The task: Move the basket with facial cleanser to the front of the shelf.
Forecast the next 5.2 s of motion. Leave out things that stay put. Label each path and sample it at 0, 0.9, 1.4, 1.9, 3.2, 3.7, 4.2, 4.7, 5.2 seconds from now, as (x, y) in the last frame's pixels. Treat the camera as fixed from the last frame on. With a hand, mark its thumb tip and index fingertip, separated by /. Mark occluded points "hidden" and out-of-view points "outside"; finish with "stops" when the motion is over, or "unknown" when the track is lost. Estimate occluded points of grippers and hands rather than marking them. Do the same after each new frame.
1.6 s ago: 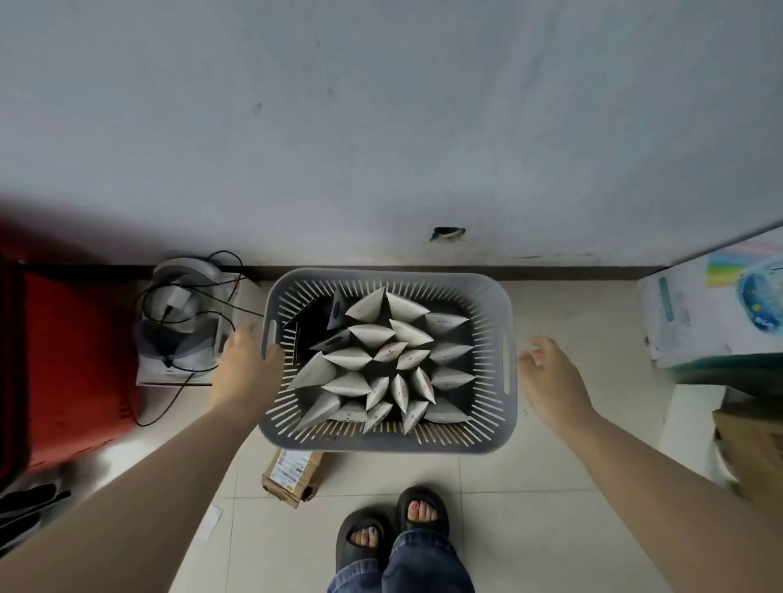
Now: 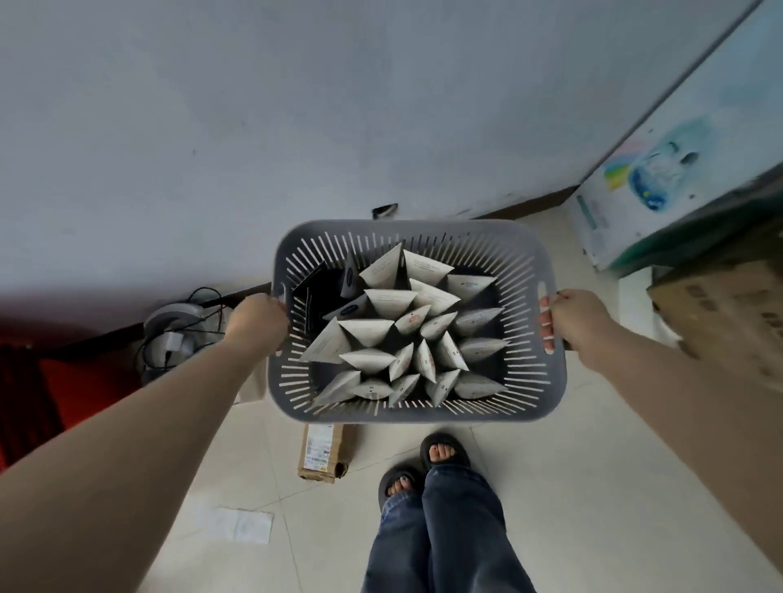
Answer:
gray slotted plastic basket: (416, 322) outside outside outside outside outside outside outside outside
left hand: (279, 312)/(290, 315) outside outside outside outside outside outside outside outside
right hand: (553, 307)/(540, 311) outside outside outside outside outside outside outside outside

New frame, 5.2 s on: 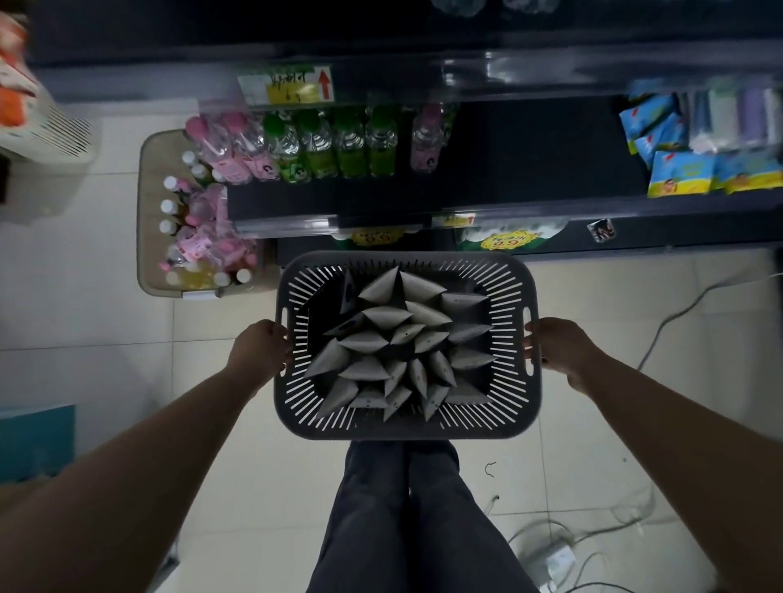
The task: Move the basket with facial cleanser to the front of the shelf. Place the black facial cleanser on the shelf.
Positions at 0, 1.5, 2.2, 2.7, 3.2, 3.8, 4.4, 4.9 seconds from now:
black cleanser tubes with orange stripe: hidden (317, 328) (314, 328) (280, 321) (4, 165) hidden hidden hidden
black cleanser tubes with purple stripe: hidden (323, 305) (322, 305) (312, 270) (261, 71) hidden hidden hidden
left hand: (279, 334)/(290, 342) (315, 341)/(313, 334) (298, 349)/(306, 336) (239, 321)/(253, 306) outside unknown
right hand: (532, 335)/(523, 335) (318, 294)/(315, 297) (314, 282)/(314, 286) (315, 228)/(314, 237) outside unknown

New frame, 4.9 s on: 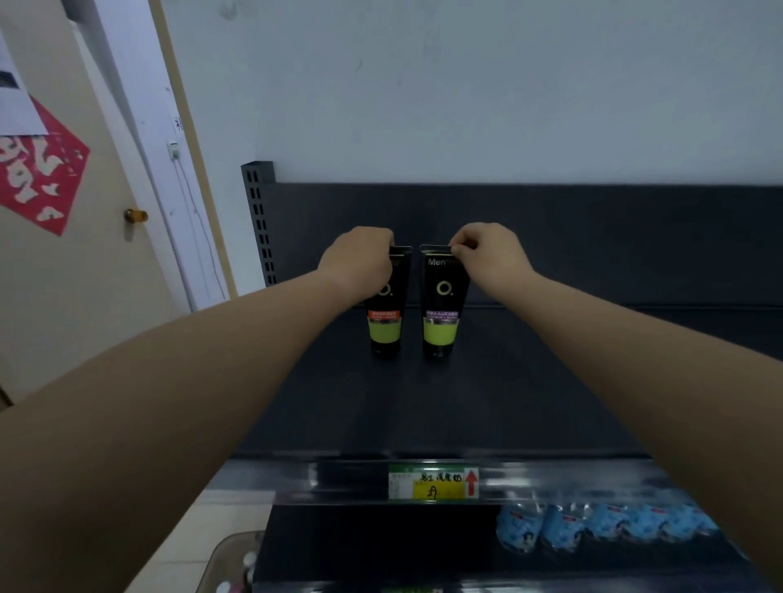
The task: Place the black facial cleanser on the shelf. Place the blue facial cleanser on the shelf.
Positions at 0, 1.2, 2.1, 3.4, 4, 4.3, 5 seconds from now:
black cleanser tubes with orange stripe: (385, 302) (388, 304) (382, 276) stops
black cleanser tubes with purple stripe: (443, 302) (436, 304) (427, 279) stops
left hand: (374, 250)/(385, 254) (386, 256)/(389, 233) (395, 458)/(378, 394) outside outside outside outside
right hand: (458, 242)/(449, 250) (454, 239)/(451, 224) (437, 460)/(428, 396) outside outside outside outside

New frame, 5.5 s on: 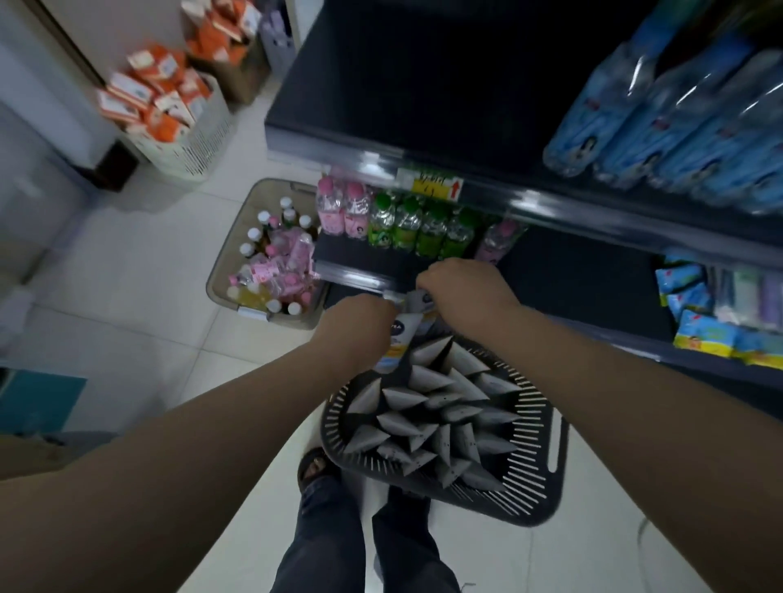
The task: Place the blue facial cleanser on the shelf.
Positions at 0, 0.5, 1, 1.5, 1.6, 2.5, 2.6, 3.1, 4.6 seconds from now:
blue and white Nivea tube: (394, 342) (417, 236) (511, 33) hidden hidden outside outside outside hidden
blue and white Nivea tube: (423, 314) (482, 240) (632, 83) outside hidden outside outside outside hidden
left hand: (382, 315)/(383, 315) (385, 191)/(397, 199) outside unknown
right hand: (447, 291)/(427, 287) (516, 187)/(488, 194) outside unknown

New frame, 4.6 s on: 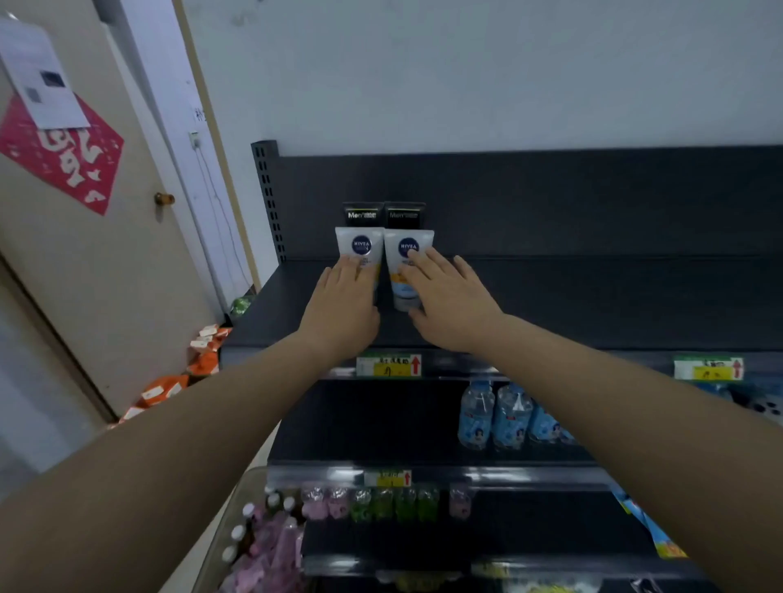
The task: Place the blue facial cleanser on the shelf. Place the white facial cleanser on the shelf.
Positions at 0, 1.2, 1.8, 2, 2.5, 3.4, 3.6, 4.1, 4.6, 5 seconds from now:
white Floral cleanser tubes: outside outside outside outside outside outside outside (421, 504) (455, 385) (497, 274)
white Floral cleanser tubes: outside outside outside outside outside outside outside (484, 505) (516, 404) (556, 284)
left hand: (372, 305)/(371, 263) outside outside outside outside outside (372, 567)/(384, 570) (408, 443)/(417, 454) (444, 311)/(464, 318) (490, 193)/(509, 195)
right hand: (411, 305)/(401, 258) outside/(380, 574) outside outside outside outside (443, 562)/(447, 580) (500, 447)/(490, 454) (539, 334)/(526, 342) (587, 207)/(569, 217)

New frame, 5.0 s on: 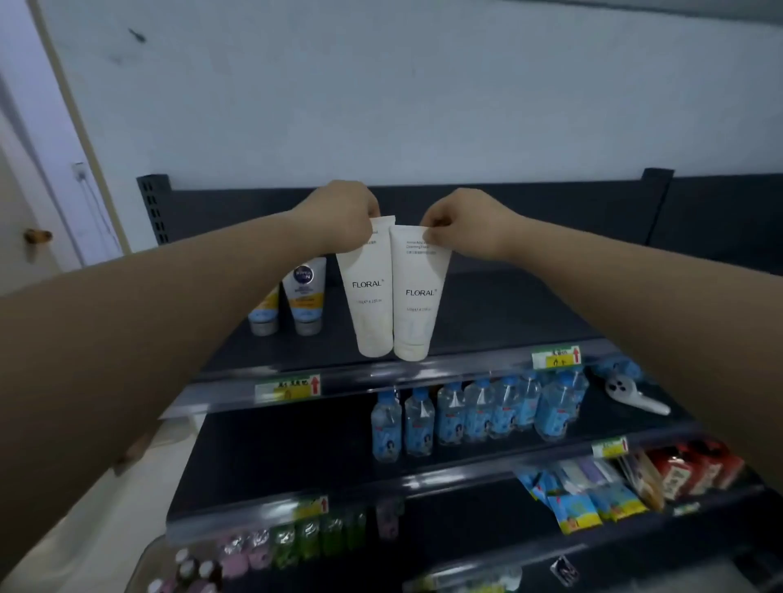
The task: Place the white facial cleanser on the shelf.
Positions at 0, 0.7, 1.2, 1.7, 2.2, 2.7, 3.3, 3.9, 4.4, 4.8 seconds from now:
white Floral cleanser tubes: (369, 287) (409, 252) (402, 250) (399, 254) (403, 254) (402, 253) (402, 253) (402, 253) hidden hidden
white Floral cleanser tubes: (418, 292) (446, 249) (435, 251) (433, 253) (433, 252) (436, 246) (436, 246) (436, 246) hidden hidden
left hand: (355, 220)/(375, 221) (401, 208)/(409, 211) (394, 213)/(402, 215) (390, 219)/(398, 216) (397, 227)/(402, 224) (406, 232)/(408, 204) (408, 281)/(396, 244) (381, 395)/(373, 349) (355, 554)/(347, 507) outside
right hand: (431, 228)/(421, 237) (452, 206)/(443, 214) (438, 211)/(432, 217) (438, 216)/(430, 219) (443, 219)/(432, 214) (439, 228)/(434, 202) (416, 276)/(419, 233) (390, 408)/(391, 354) (393, 557)/(381, 496) outside

